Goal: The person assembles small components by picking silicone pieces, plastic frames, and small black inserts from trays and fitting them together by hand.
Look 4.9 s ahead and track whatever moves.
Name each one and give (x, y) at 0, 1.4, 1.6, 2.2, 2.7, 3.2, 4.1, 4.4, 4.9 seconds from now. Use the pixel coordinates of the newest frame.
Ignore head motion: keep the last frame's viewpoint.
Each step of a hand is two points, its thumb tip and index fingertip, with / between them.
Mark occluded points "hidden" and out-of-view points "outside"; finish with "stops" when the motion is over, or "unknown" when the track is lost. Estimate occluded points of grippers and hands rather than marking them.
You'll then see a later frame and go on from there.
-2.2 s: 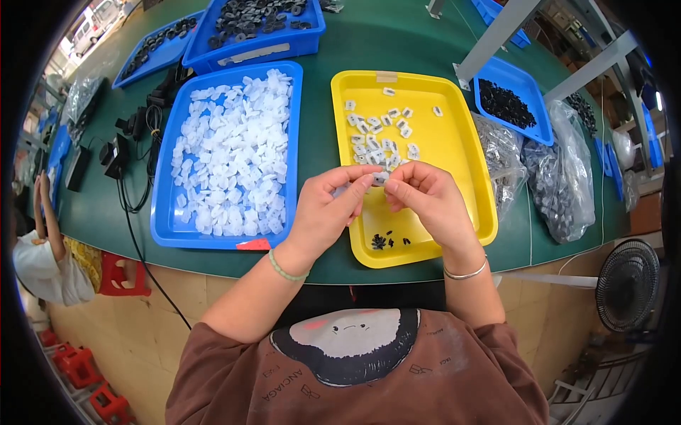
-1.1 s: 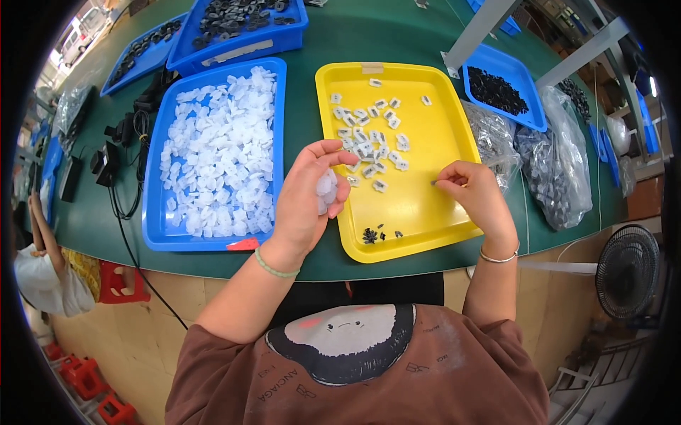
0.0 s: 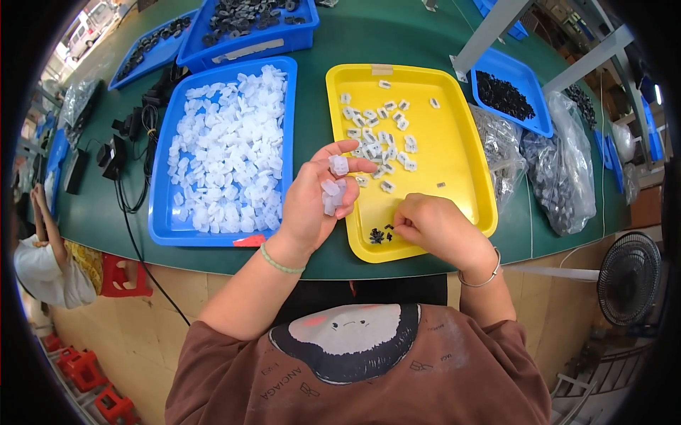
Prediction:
white plastic frame piece: (338, 165) (361, 159) (367, 163) (372, 166) (382, 170) (388, 181) (397, 184) (391, 185) (382, 187)
handful of translucent white pieces: (332, 195) hidden hidden (333, 180) (339, 192) hidden hidden (359, 196) (350, 192)
left hand: (333, 157)/(354, 145) (351, 161)/(366, 153) (360, 164)/(369, 152) (365, 174)/(369, 164) (370, 181)/(378, 168) (373, 187)/(384, 176) (386, 193)/(389, 183) (383, 197)/(387, 181) (376, 192)/(376, 184)
right hand: (403, 230)/(406, 226) (401, 220)/(404, 216) (395, 203)/(394, 198) (384, 181)/(383, 170) (390, 180)/(403, 173) (396, 182)/(411, 171) (399, 191)/(405, 185) (397, 193)/(401, 183) (387, 194)/(391, 187)

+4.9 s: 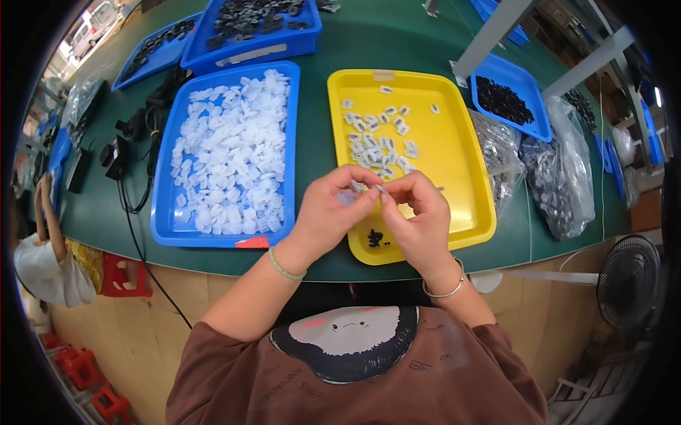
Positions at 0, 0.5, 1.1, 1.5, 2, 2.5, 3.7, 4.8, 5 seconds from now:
white plastic frame piece: (380, 190) (364, 177) (361, 169) (361, 167) (358, 162) (360, 166) hidden hidden hidden
handful of translucent white pieces: (348, 194) (334, 182) (330, 179) (330, 178) (331, 171) (332, 176) (338, 183) hidden hidden
small metal pin: (441, 189) (437, 188) (414, 181) (396, 177) (367, 169) (368, 172) hidden hidden hidden
left hand: (374, 195)/(374, 187) (360, 178)/(361, 170) (358, 175)/(359, 166) (359, 173)/(358, 164) (354, 168)/(353, 159) (356, 172)/(358, 164) (340, 164)/(351, 146) (354, 166)/(361, 159) (357, 168)/(361, 162)
right hand: (385, 197)/(389, 190) (446, 192)/(446, 187) (448, 194)/(449, 190) (449, 198)/(449, 194) (372, 171)/(372, 167) (374, 175)/(372, 178) (405, 175)/(406, 175) (394, 198)/(393, 192) (378, 188)/(381, 182)

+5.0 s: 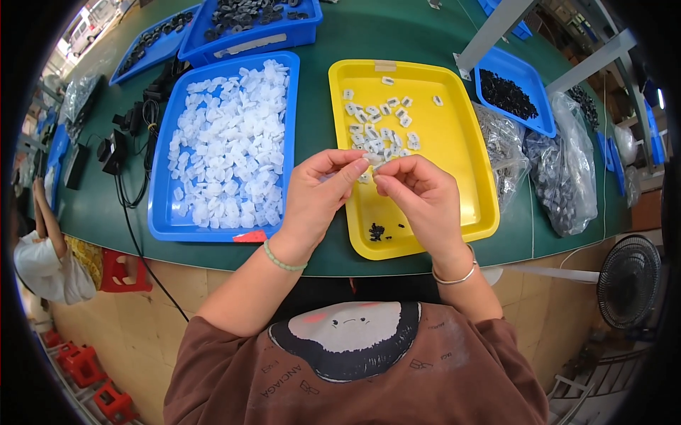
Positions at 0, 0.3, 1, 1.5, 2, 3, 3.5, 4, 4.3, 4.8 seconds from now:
white plastic frame piece: (371, 159) (373, 159) (381, 167) (377, 178) (368, 166) (372, 167) (371, 167) (366, 162) (368, 164) (374, 164)
left hand: (360, 161)/(365, 155) (363, 167)/(367, 162) (373, 178)/(373, 170) (373, 184)/(372, 175) (363, 171)/(365, 160) (363, 169)/(366, 161) (364, 171)/(367, 160) (360, 167)/(362, 156) (361, 168)/(363, 157) (367, 169)/(370, 159)
right hand: (382, 181)/(385, 176) (383, 165)/(386, 163) (386, 173)/(387, 164) (378, 181)/(387, 179) (505, 186)/(508, 178) (504, 183)/(508, 181) (506, 179)/(509, 177) (387, 177)/(386, 176) (380, 176)/(381, 179) (384, 173)/(387, 177)

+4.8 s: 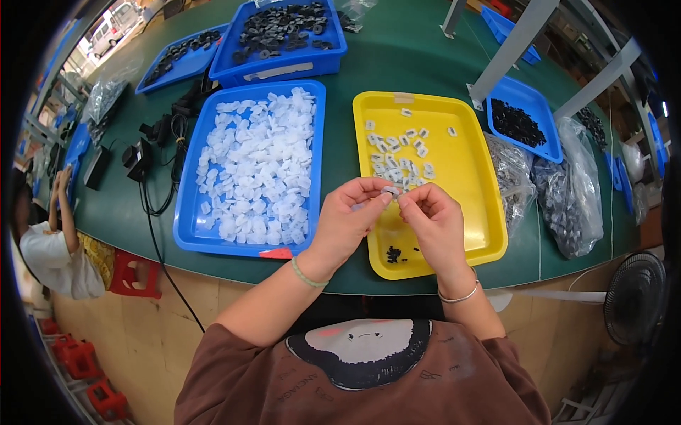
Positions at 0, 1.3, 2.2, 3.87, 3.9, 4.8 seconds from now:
white plastic frame piece: hidden (351, 184) (369, 183) (396, 193) (396, 193) (400, 197)
handful of translucent white pieces: (359, 205) (344, 211) (362, 205) hidden hidden (366, 206)
small black insert: (416, 250) (413, 244) (402, 206) hidden hidden hidden
left hand: (386, 196)/(389, 187) (344, 169)/(358, 159) (362, 175)/(380, 167) (382, 194)/(387, 189) (383, 195)/(388, 189) (394, 205)/(397, 198)
right hand: (401, 199)/(403, 203) (422, 246)/(424, 242) (410, 214)/(406, 204) (403, 199)/(411, 202) (403, 198)/(410, 202) (404, 202)/(409, 196)

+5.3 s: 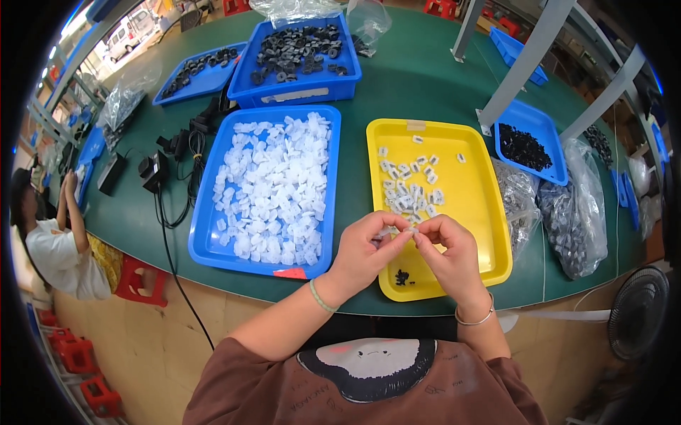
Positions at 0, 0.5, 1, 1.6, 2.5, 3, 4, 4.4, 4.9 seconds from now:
white plastic frame piece: (413, 229) (412, 235) (394, 213) (393, 212) (395, 212) (395, 213) (403, 216) (407, 220) hidden
handful of translucent white pieces: (380, 236) (381, 242) (369, 222) (367, 223) hidden hidden (374, 227) (369, 228) (363, 229)
left hand: (405, 238)/(406, 231) (406, 240)/(407, 231) (390, 216)/(392, 212) (390, 216)/(391, 209) (390, 216)/(391, 209) (389, 217)/(390, 209) (396, 221)/(400, 213) (397, 221)/(404, 218) (369, 210)/(379, 198)
right hand: (417, 238)/(421, 232) (414, 241)/(423, 236) (511, 233)/(512, 229) (515, 241)/(517, 238) (425, 226)/(422, 223) (410, 225)/(409, 222) (411, 227)/(416, 222) (413, 224)/(416, 216) (424, 207)/(423, 200)

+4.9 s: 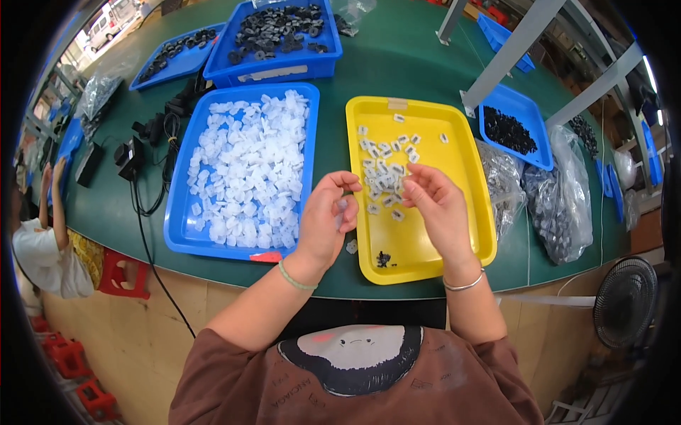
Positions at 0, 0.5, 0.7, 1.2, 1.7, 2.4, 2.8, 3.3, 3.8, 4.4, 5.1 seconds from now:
white plastic frame piece: hidden (357, 199) (356, 188) (371, 185) (382, 190) (387, 199) (398, 206) (391, 204) (391, 211) (366, 188) (377, 196)
handful of translucent white pieces: (342, 209) (353, 215) hidden hidden hidden hidden (360, 216) (355, 215) (357, 219) hidden hidden
small black insert: hidden hidden hidden (397, 224) (393, 206) (388, 201) (389, 202) (391, 204) (379, 197) (366, 188) (377, 196)
left hand: (348, 189)/(358, 177) (356, 190)/(365, 176) (357, 193)/(365, 175) (367, 192)/(380, 172) (372, 196)/(375, 190) (378, 204)/(377, 201) (388, 213)/(388, 204) (384, 212)/(385, 203) (384, 216)/(382, 205) (362, 195)/(364, 184) (375, 203)/(375, 192)
right hand: (406, 186)/(404, 178) (389, 264)/(388, 254) (390, 261)/(391, 255) (400, 231)/(401, 225) (399, 213)/(398, 202) (397, 205)/(407, 203) (399, 211)/(402, 202) (396, 208)/(394, 200) (390, 215)/(396, 209) (505, 211)/(507, 205) (501, 207)/(502, 206)

